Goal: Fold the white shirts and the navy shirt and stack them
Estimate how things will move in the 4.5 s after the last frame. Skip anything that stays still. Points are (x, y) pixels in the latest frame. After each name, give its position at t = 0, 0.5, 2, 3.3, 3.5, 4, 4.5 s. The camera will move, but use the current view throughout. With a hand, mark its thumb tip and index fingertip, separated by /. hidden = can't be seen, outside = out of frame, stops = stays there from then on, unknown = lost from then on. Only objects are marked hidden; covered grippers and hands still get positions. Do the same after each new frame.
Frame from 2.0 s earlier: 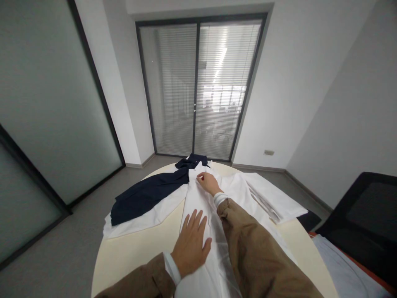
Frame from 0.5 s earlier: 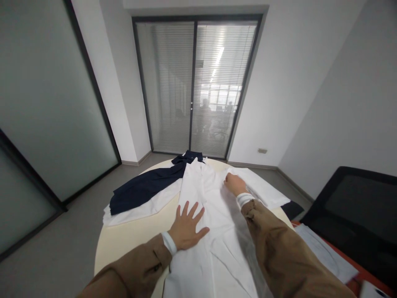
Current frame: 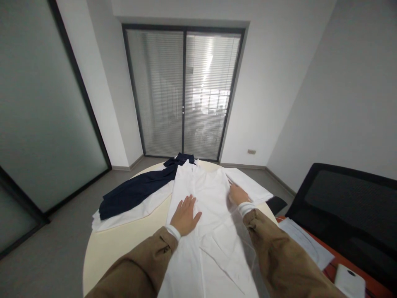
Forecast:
white shirt: (210, 228) (208, 227) (202, 225) (200, 232) (200, 234) (198, 234) (197, 232)
left hand: (200, 213)/(196, 200) (201, 214)/(196, 198) (200, 206)/(197, 194) (192, 224)/(204, 213) (192, 225)/(207, 217) (195, 227)/(206, 222) (195, 227)/(206, 221)
right hand: (233, 192)/(232, 190) (213, 188)/(217, 182) (205, 232)/(217, 232) (218, 267)/(204, 236) (215, 268)/(201, 242) outside/(198, 264) (210, 266)/(187, 248)

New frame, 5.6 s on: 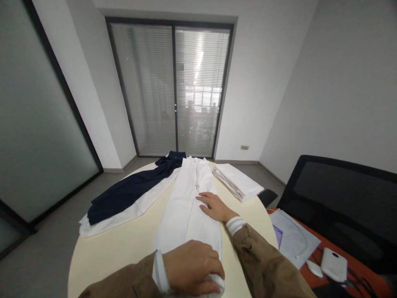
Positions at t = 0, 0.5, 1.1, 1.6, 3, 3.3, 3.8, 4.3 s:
white shirt: (191, 222) (191, 219) (195, 222) (194, 219) (194, 223) (194, 219) (192, 212) (193, 207)
left hand: (220, 297)/(221, 280) (217, 293)/(216, 285) (190, 225)/(188, 216) (197, 253)/(202, 239) (199, 236)/(205, 224) (197, 235)/(205, 213) (196, 232)/(204, 210) (197, 230)/(203, 207)
right hand: (201, 207)/(196, 198) (204, 206)/(199, 198) (202, 204)/(200, 202) (198, 190)/(202, 185) (200, 203)/(194, 192) (209, 181)/(209, 182) (206, 170)/(206, 173) (198, 170)/(202, 165)

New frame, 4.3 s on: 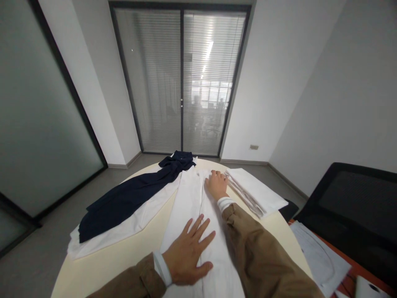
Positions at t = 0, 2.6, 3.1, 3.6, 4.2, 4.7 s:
white shirt: (203, 230) (204, 232) (206, 253) (207, 261) (209, 244) (207, 242)
left hand: (209, 270)/(217, 234) (186, 185)/(184, 179) (167, 195)/(167, 205) (181, 214)/(173, 204) (183, 219)/(187, 221) (180, 215)/(177, 201)
right hand: (208, 178)/(212, 173) (219, 177)/(215, 173) (235, 223)/(231, 216) (225, 215)/(225, 216) (227, 209)/(221, 204) (226, 207)/(225, 207)

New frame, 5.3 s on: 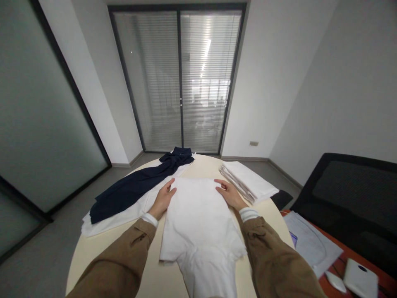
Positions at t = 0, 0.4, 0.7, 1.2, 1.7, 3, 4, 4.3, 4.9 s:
white shirt: (202, 229) (203, 228) (201, 219) (201, 211) (202, 204) (205, 197) stops
left hand: (178, 188)/(176, 179) (179, 202)/(175, 189) (176, 197)/(174, 185) (178, 198)/(175, 186) (178, 196)/(176, 187) (185, 198)/(185, 194) (178, 206)/(184, 202) (172, 212)/(181, 213) (188, 221)/(186, 214)
right hand: (216, 187)/(214, 182) (218, 193)/(217, 183) (218, 188)/(218, 181) (219, 202)/(220, 184) (220, 211)/(212, 202) (226, 203)/(220, 190) (225, 205)/(228, 202) (230, 213)/(226, 215) (229, 216)/(226, 201)

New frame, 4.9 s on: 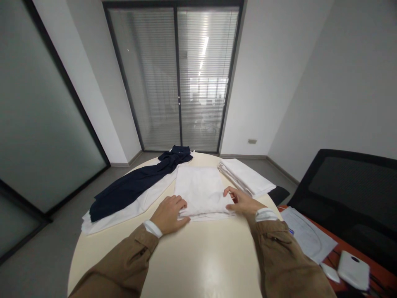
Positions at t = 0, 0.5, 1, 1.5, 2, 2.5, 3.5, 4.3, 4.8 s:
left hand: (187, 216)/(185, 210) (190, 207)/(186, 208) (188, 211)/(190, 205) (188, 205)/(188, 205) (191, 213)/(189, 213) (186, 214)/(186, 215) (179, 220)/(181, 214) (183, 215)/(181, 215) (182, 219)/(179, 220)

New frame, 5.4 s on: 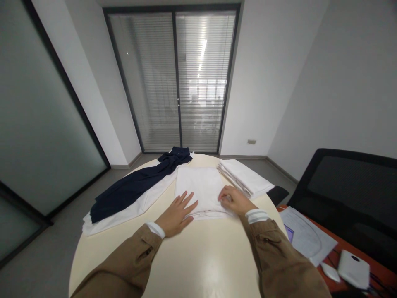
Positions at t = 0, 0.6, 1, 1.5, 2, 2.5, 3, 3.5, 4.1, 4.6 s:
white shirt: (202, 193) (202, 194) (201, 208) (202, 223) (201, 225) (200, 225) (200, 224) (202, 221) (198, 210) (198, 209)
left hand: (192, 216)/(199, 201) (193, 221)/(201, 215) (195, 221)/(200, 208) (199, 224)/(197, 228) (189, 198)/(187, 187) (192, 205)/(197, 194) (181, 195)/(175, 183) (183, 194)/(179, 184) (180, 198)/(179, 184) (177, 199)/(179, 191)
right hand: (223, 202)/(219, 201) (217, 201)/(215, 198) (209, 216)/(202, 198) (207, 204)/(204, 189) (214, 191)/(212, 189) (202, 200)/(200, 188) (212, 192)/(214, 182) (220, 187)/(221, 174) (214, 197)/(210, 184) (214, 197)/(210, 188)

